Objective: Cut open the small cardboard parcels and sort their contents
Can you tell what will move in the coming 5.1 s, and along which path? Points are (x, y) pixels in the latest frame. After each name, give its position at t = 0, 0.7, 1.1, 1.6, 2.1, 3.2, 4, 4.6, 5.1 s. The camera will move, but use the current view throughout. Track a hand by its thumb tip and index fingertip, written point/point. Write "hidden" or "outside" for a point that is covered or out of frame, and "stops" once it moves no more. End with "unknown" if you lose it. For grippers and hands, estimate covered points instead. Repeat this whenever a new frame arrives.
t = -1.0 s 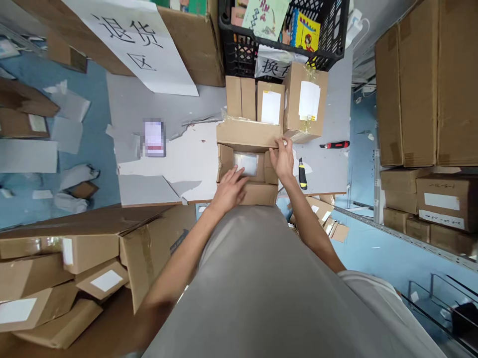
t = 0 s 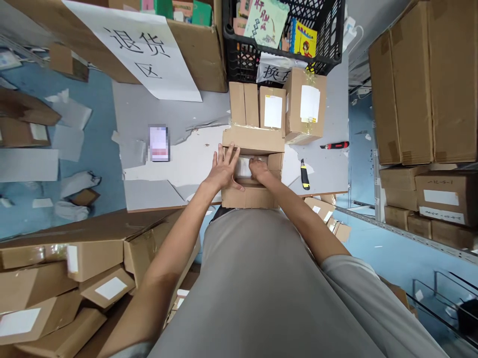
small open cardboard box: (252, 168) (252, 167) (251, 178) stops
white foam sleeve: (246, 167) (261, 170) (259, 154) (246, 155) (239, 170) (308, 153) (304, 172) (270, 168) (306, 173)
teal and yellow picture booklet: hidden hidden hidden hidden hidden (298, 160) (291, 174) (236, 157) (282, 171)
left hand: (244, 191)/(237, 147) (250, 181)/(232, 140) (248, 168)/(243, 162) (242, 171)/(242, 166) (229, 182)/(232, 180) (254, 160)/(257, 161) (277, 180)/(265, 182) (225, 174)/(215, 178) (269, 174)/(255, 176)
right hand: (253, 178)/(249, 161) (267, 171)/(269, 173) (272, 175)/(278, 175) (267, 179)/(265, 179) (252, 183)/(255, 183) (307, 174)/(299, 179) (322, 167)/(316, 162) (267, 175)/(256, 172) (306, 161)/(296, 170)

